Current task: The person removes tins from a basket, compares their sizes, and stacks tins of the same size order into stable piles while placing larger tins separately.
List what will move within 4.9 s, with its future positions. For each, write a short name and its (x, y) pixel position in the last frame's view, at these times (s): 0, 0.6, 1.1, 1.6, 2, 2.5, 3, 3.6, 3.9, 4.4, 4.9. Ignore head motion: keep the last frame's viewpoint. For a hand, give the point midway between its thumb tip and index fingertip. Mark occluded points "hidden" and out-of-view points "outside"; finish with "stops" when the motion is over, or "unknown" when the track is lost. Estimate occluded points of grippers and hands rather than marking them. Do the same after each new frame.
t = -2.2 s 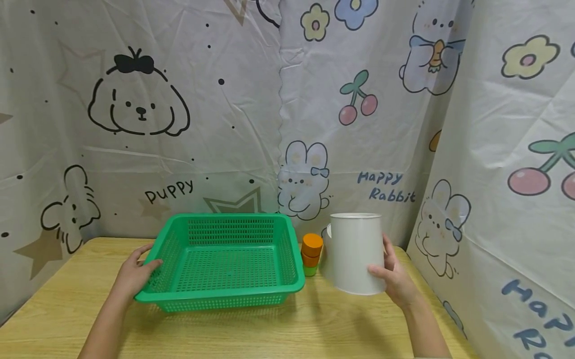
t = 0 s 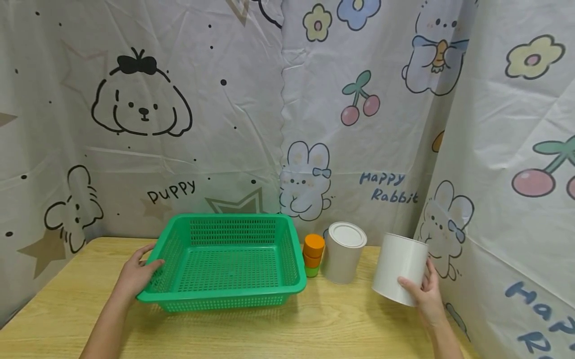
large white tin: (401, 269) (395, 273) (395, 271) (394, 272) (392, 268) (388, 263) (387, 259) stops
right hand: (410, 264) (402, 266) (402, 267) (399, 273) (396, 269) (393, 265) (392, 263) stops

